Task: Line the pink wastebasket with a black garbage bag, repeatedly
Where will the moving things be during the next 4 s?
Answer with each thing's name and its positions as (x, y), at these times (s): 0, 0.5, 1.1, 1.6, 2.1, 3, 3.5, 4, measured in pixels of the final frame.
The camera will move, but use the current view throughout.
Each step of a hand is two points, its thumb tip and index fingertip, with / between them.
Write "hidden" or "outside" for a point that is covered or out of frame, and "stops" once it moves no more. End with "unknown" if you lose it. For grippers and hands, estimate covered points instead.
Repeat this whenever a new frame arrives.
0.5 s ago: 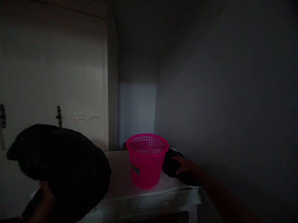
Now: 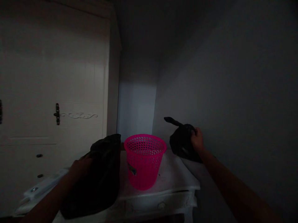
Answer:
black garbage bag: (97, 178) (102, 168) stops
black garbage bag with handles: (184, 142) (168, 142) (144, 142) (146, 144) (146, 146) (145, 145) (147, 143) (144, 150)
left hand: (91, 162)/(95, 160) (116, 135)/(118, 129) (130, 135)/(133, 132) (131, 139)/(135, 136) (130, 145)/(135, 143) (131, 139)/(131, 141) (122, 137)/(124, 140) (131, 162)/(131, 145)

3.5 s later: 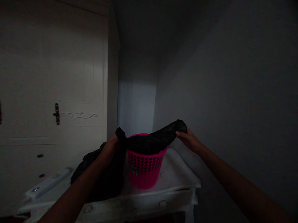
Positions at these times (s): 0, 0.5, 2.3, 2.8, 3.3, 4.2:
black garbage bag with handles: (148, 142) (146, 150) (151, 157) (150, 156) (148, 161) (147, 162)
left hand: (122, 137)/(125, 139) (132, 162)/(132, 144) unknown
right hand: (175, 131)/(173, 127) (169, 152)/(162, 143) (162, 140)/(161, 143) (162, 140)/(162, 142) (159, 157)/(159, 159) unknown

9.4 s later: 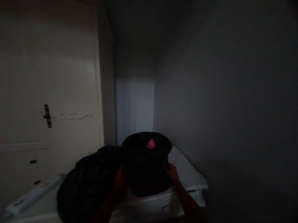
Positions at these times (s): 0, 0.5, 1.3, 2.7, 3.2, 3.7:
black garbage bag with handles: (148, 164) (148, 163) (148, 163) (147, 162) (149, 158) (148, 156)
left hand: (127, 167)/(127, 162) (127, 167)/(128, 163) (128, 167)/(128, 162) (117, 147)/(120, 151) (125, 170)/(126, 176) (113, 160)/(114, 158)
right hand: (163, 166)/(161, 166) (163, 166)/(161, 167) (163, 165)/(160, 166) (170, 168)/(164, 174) (173, 163)/(172, 150) (173, 156)/(172, 150)

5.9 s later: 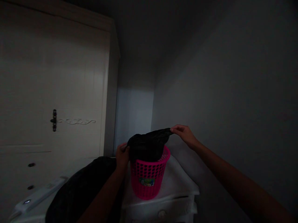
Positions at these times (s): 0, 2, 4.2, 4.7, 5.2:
right hand: (171, 129)/(170, 130) (167, 137)/(166, 132) (150, 132)/(150, 132) (148, 131)/(148, 137) (148, 134)/(151, 136)

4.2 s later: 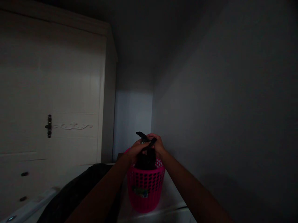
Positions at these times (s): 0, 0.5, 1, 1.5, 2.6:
left hand: (153, 143)/(151, 142) (145, 138)/(144, 142) (141, 138)/(139, 139) (141, 146)/(138, 143) (123, 144)/(122, 146)
right hand: (147, 137)/(147, 137) (144, 136)/(145, 143) (145, 139)/(148, 141) (142, 141)/(143, 146) (158, 152)/(157, 151)

